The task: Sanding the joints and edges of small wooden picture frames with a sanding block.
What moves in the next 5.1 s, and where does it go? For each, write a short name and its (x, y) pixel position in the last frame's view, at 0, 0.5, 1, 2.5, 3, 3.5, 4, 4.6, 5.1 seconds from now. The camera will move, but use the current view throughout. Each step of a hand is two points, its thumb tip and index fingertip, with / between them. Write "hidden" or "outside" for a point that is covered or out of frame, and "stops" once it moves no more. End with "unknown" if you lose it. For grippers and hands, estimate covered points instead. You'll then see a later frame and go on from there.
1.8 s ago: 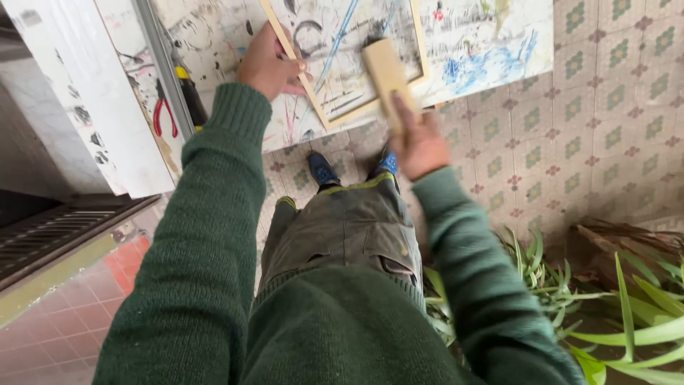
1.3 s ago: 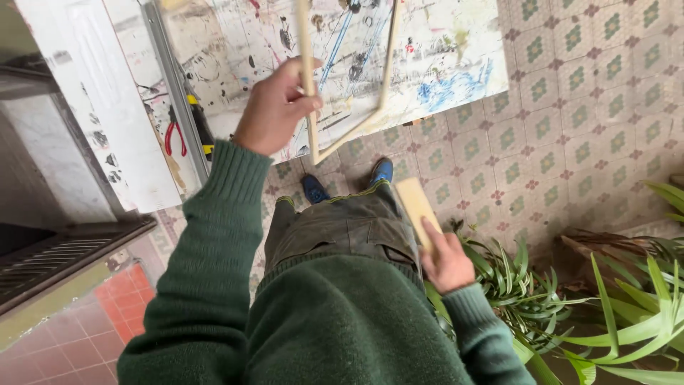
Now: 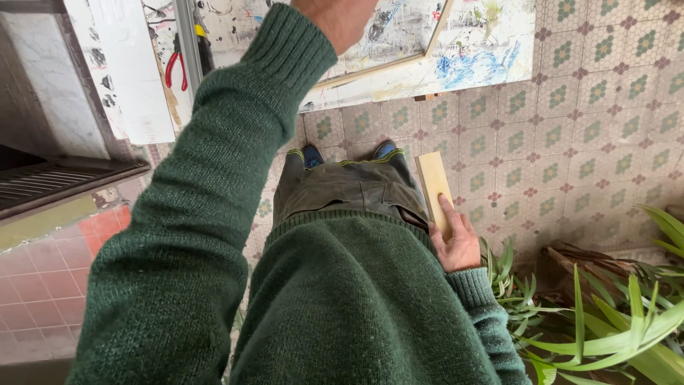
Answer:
thin rectangular wooden picture frame: (379, 13) (387, 75) (373, 39) (350, 15) (353, 11) (339, 6) (337, 8) (335, 5) (333, 5)
wooden sanding block: (436, 192) (378, 92) (371, 88) (376, 57) (327, 72) (324, 85) (356, 74) (332, 45) (311, 72)
left hand: (361, 11)/(370, 0) (385, 82)/(405, 55) (304, 54)/(307, 32) (281, 5)/outside outside outside outside stops
right hand: (430, 222)/(442, 194) (375, 134)/(386, 103) (372, 130)/(383, 96) (363, 102)/(378, 72) (330, 116)/(343, 87) (322, 126)/(334, 97) (341, 112)/(356, 85) (321, 94)/(338, 62) (305, 114)/(323, 86)

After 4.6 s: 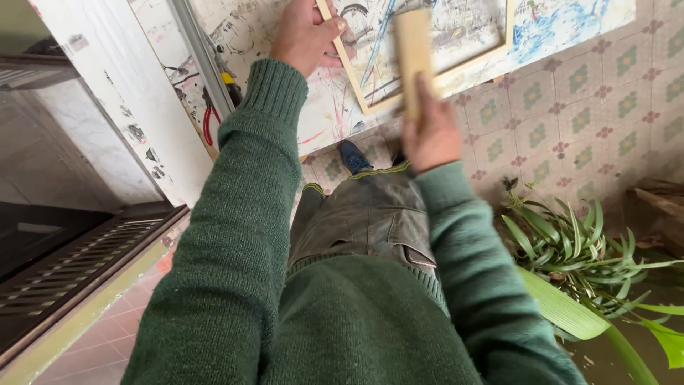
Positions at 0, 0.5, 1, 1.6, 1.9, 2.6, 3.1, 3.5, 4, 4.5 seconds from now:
thin rectangular wooden picture frame: (419, 19) (418, 21) (419, 22) (418, 7) (424, 6) (423, 8) (439, 26) (462, 55) (450, 115) (453, 106)
wooden sanding block: (416, 62) (394, 96) (456, 102) (458, 42) (503, 69) (467, 59) (499, 60) (458, 84) (483, 56) (439, 85)
left hand: (336, 23)/(334, 16) (338, 21)/(334, 12) (343, 21)/(338, 3) (344, 19)/(339, 0) (344, 18)/outside (347, 24)/outside (362, 69)/(355, 52) (380, 93)/(371, 81) (386, 134)/(383, 119) (385, 125)/(388, 115)
right hand: (410, 118)/(427, 80) (395, 143)/(411, 109) (450, 143)/(459, 106) (466, 104)/(471, 62) (508, 114)/(508, 75) (491, 103)/(491, 64) (507, 108)/(515, 63) (478, 125)/(477, 89) (478, 106)/(495, 67) (453, 128)/(469, 98)

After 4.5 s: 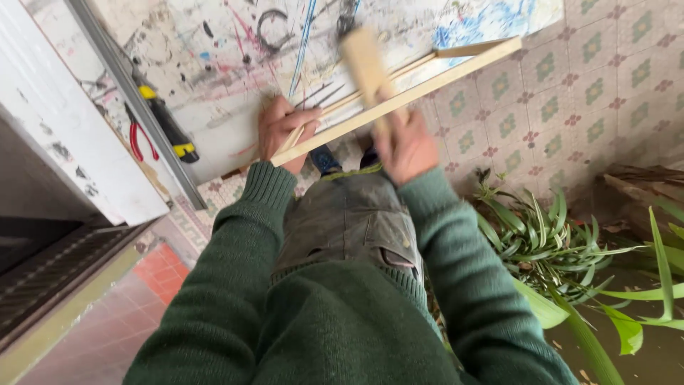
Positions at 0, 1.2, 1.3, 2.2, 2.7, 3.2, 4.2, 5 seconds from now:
thin rectangular wooden picture frame: (385, 98) (379, 97) (379, 98) (382, 82) (371, 58) (354, 47) (397, 94) (388, 107)
wooden sanding block: (370, 77) (365, 56) (339, 104) (358, 94) (405, 83) (387, 56) (386, 66) (397, 90)
left hand: (318, 122)/(318, 112) (311, 126)/(312, 112) (312, 127)/(312, 112) (309, 121)/(311, 111) (312, 118)/(306, 110) (315, 120)/(309, 119) (312, 133)/(304, 124) (293, 149)/(316, 139)
right hand: (390, 121)/(401, 89) (376, 115)/(384, 75) (364, 141)/(368, 106) (367, 148)/(368, 114) (391, 136)/(396, 99) (387, 119)/(393, 80) (384, 119)/(396, 79) (389, 140)/(398, 107)

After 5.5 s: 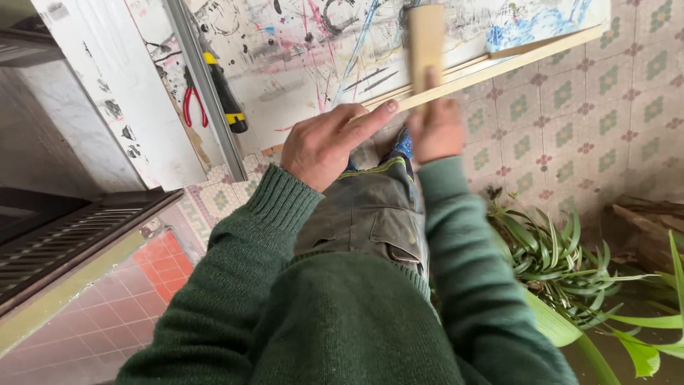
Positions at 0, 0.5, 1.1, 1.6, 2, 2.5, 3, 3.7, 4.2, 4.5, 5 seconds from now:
thin rectangular wooden picture frame: (462, 77) (462, 74) (458, 77) (452, 74) (454, 70) (454, 65) (437, 37) (401, 17) (420, 23) (449, 52) (443, 66)
wooden sanding block: (426, 56) (376, 88) (442, 89) (443, 66) (449, 67) (366, 105) (403, 61) (471, 82) (465, 59) (467, 57) (396, 89)
left hand: (354, 119)/(388, 105) (356, 117)/(385, 103) (357, 119)/(385, 105) (362, 124)/(385, 107) (356, 121)/(385, 104) (364, 123)/(381, 103) (335, 72)/(356, 35) (313, 16)/outside (325, 57)/(336, 10) (335, 113)/(373, 87) (346, 118)/(378, 97)
right hand: (412, 117)/(429, 83) (392, 130)/(407, 99) (428, 136)/(440, 103) (421, 123)/(437, 91) (431, 126)/(448, 92) (365, 158)/(373, 128) (402, 119)/(413, 82) (462, 130)/(471, 91) (451, 116)/(464, 80) (446, 113)/(458, 80) (412, 131)/(421, 96)

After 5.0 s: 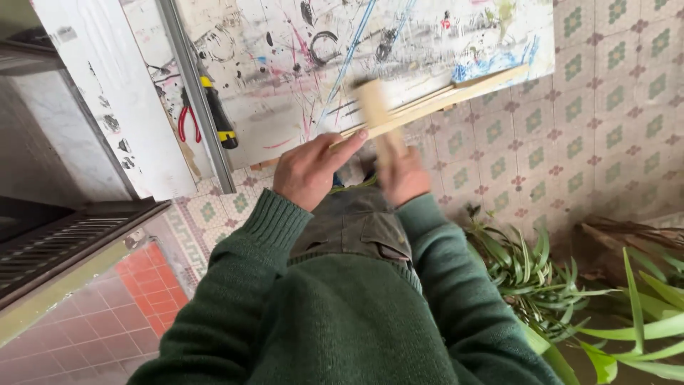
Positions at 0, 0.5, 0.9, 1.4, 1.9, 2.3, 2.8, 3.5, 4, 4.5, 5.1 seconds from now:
thin rectangular wooden picture frame: (417, 107) (413, 119) (421, 118) (417, 111) (424, 107) (424, 120) (408, 127) (361, 126) (354, 132) (368, 138) (349, 130)
wooden sanding block: (379, 119) (415, 113) (366, 156) (492, 205) (495, 186) (486, 179) (412, 133) (376, 121) (371, 129) (378, 128) (361, 127)
left hand: (332, 148)/(359, 132) (331, 153)/(362, 136) (333, 149)/(362, 135) (343, 148)/(340, 136) (379, 111)/(408, 67) (374, 133)/(412, 93) (369, 136)/(404, 97) (296, 154)/(296, 125) (287, 157)/(289, 129) (295, 158)/(294, 125) (273, 153)/(268, 129)
right hand: (395, 157)/(403, 126) (410, 156)/(416, 129) (373, 193)/(376, 161) (484, 239)/(502, 210) (494, 222)/(505, 189) (486, 213)/(494, 181) (409, 161)/(417, 125) (384, 159)/(390, 126) (378, 172)/(382, 136) (374, 170)/(383, 138) (355, 168)/(366, 137)

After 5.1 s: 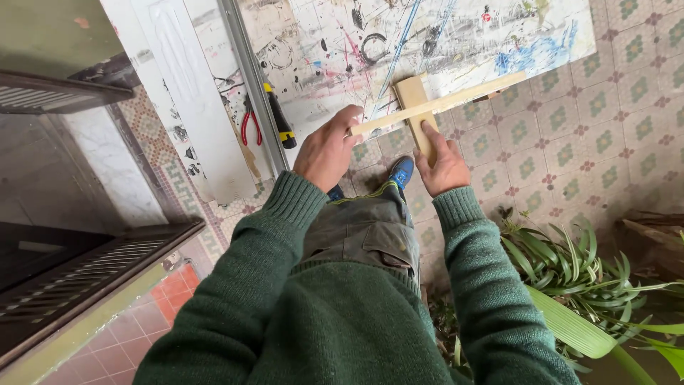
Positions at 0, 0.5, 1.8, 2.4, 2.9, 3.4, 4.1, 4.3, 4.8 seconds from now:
thin rectangular wooden picture frame: (430, 107) (409, 88) (371, 55) (386, 51) (413, 86) (416, 108) (419, 112) stops
wooden sanding block: (420, 117) (377, 131) (400, 132) (371, 109) (396, 94) (356, 118) (391, 94) (368, 131) (407, 119)
left hand: (354, 137)/(353, 113) (347, 121)/(341, 100) (330, 92)/(319, 54) (338, 94)/(330, 64) (343, 122)/(337, 106) (341, 135)/(339, 127) (337, 141)/(344, 135) stops
right hand: (415, 156)/(425, 125) (385, 163)/(391, 134) (397, 166)/(399, 138) (370, 151)/(377, 121) (389, 141)/(398, 110) (374, 153)/(379, 128) (392, 137)/(398, 111) (382, 165)/(385, 141) (404, 153)/(407, 130)

